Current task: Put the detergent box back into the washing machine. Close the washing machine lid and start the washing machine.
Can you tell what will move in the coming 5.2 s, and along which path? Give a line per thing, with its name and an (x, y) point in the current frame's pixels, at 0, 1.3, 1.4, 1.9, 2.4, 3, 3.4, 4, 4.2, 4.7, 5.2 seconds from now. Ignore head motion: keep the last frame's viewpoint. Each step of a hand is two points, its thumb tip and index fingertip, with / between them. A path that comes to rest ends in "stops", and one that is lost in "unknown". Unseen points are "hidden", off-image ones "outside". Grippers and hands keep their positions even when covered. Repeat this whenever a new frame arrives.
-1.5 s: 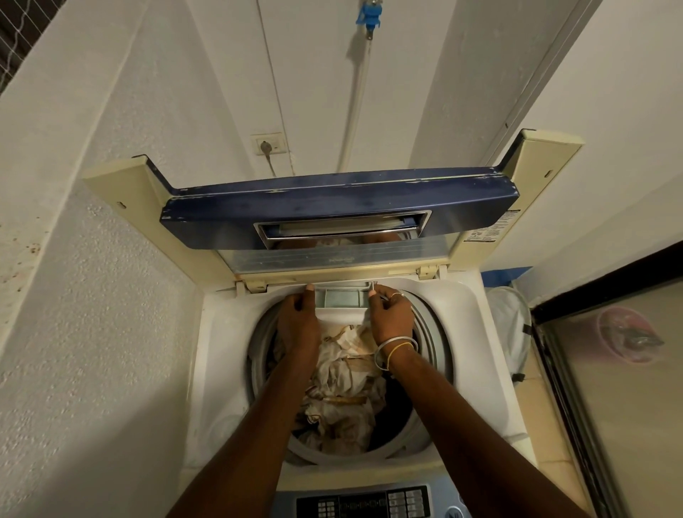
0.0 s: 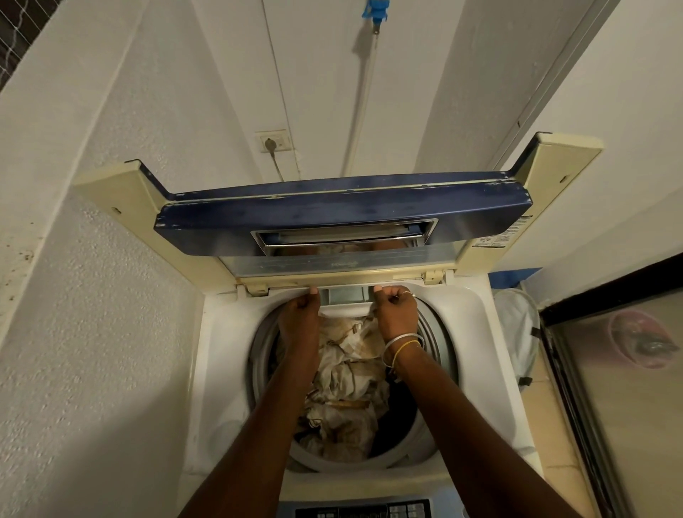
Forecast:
left hand: (318, 287)/(325, 296) (335, 293)/(319, 289) (337, 293)/(322, 291) (321, 308)/(325, 302) (328, 336)/(333, 325) (355, 363)/(348, 340) (348, 374)/(335, 335) (439, 380)/(415, 332) (504, 384)/(478, 332) (610, 404)/(585, 357) (612, 401)/(578, 352)
right hand: (373, 288)/(374, 299) (369, 299)/(363, 290) (369, 303)/(364, 295) (364, 304)/(356, 301) (373, 328)/(374, 327) (380, 356)/(390, 328) (375, 373)/(402, 328) (452, 376)/(484, 327) (514, 385)/(548, 339) (622, 410)/(656, 378) (609, 400)/(642, 368)

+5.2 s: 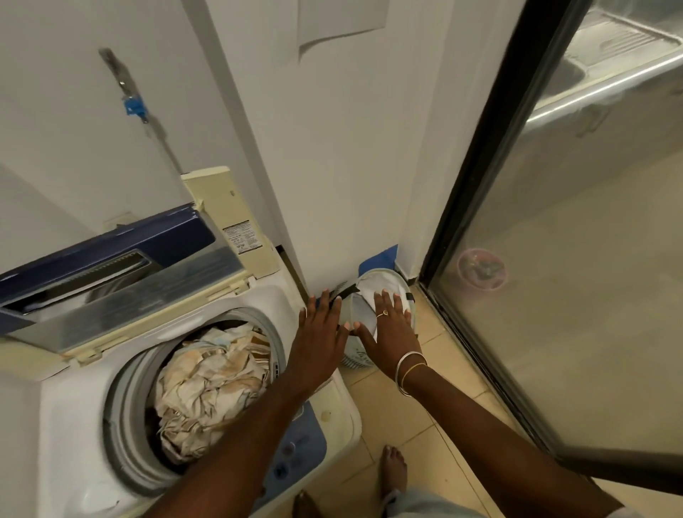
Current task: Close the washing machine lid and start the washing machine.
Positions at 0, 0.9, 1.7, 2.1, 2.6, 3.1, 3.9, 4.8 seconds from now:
blue and cream washing machine lid: (107, 284) (107, 284) (109, 281) (106, 305) (103, 339) (135, 377) (162, 386) (165, 387)
left hand: (343, 320)/(333, 297) (122, 402)/(107, 375) (71, 338)/(61, 294) (65, 348)/(68, 331) (53, 390)/(65, 385) (120, 452)/(128, 466) (163, 483)/(168, 494) (168, 488)/(182, 462)
right hand: (351, 320)/(374, 290) (131, 395)/(154, 340) (94, 327)/(89, 278) (97, 339)/(88, 314) (80, 378)/(95, 371) (145, 437)/(163, 438) (205, 464)/(203, 466) (206, 459)/(204, 454)

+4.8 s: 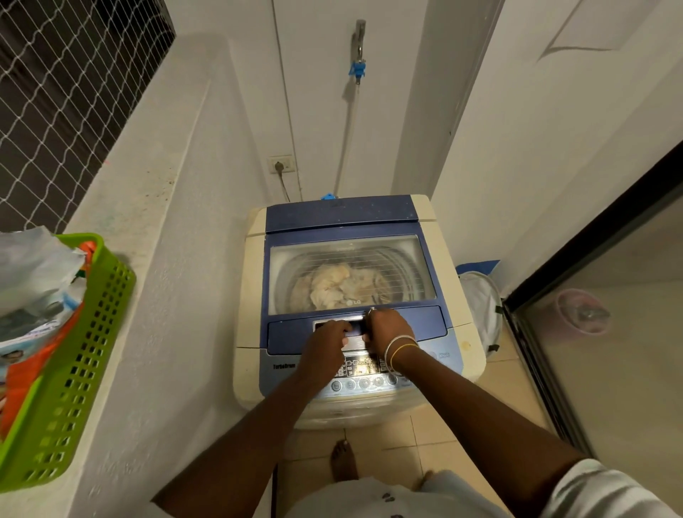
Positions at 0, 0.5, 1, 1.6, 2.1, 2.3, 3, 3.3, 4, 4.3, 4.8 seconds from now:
left hand: (336, 345)/(348, 333) (343, 377)/(348, 334) (385, 408)/(372, 375) (388, 447)/(371, 402) (387, 445)/(359, 395) (381, 443)/(353, 392) (376, 443)/(350, 394) (370, 456)/(343, 406) (363, 476)/(339, 423) (366, 501)/(335, 435) (360, 491)/(335, 436)
right hand: (373, 335)/(371, 332) (375, 370)/(376, 354) (406, 404)/(411, 359) (398, 456)/(406, 399) (412, 438)/(430, 373) (421, 430)/(434, 361) (433, 393)/(430, 362) (427, 428)/(426, 381) (367, 486)/(381, 418) (367, 501)/(385, 428) (365, 504)/(381, 435)

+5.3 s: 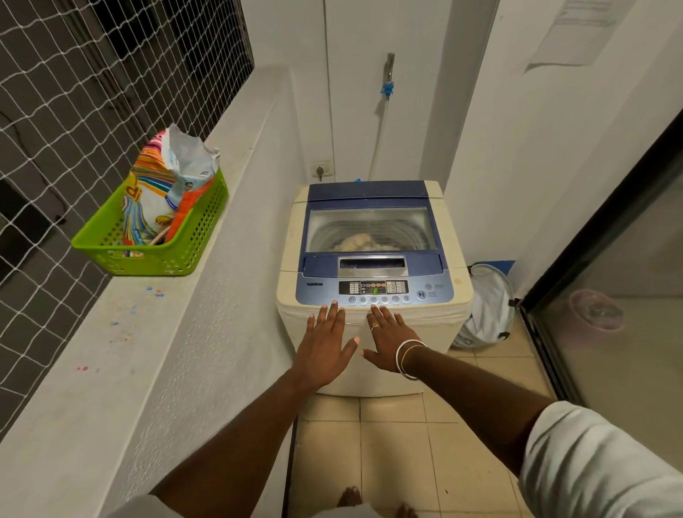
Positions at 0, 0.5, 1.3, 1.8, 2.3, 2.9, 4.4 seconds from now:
left hand: (356, 336)/(341, 306) (354, 325)/(340, 297) (356, 324)/(342, 297) (367, 336)/(351, 308) (373, 340)/(358, 310) (375, 336)/(361, 306) (379, 325)/(366, 298)
right hand: (361, 349)/(369, 311) (354, 343)/(361, 303) (352, 328)/(358, 300) (369, 338)/(386, 311) (376, 346)/(391, 314) (375, 342)/(389, 311) (403, 319)/(418, 298)

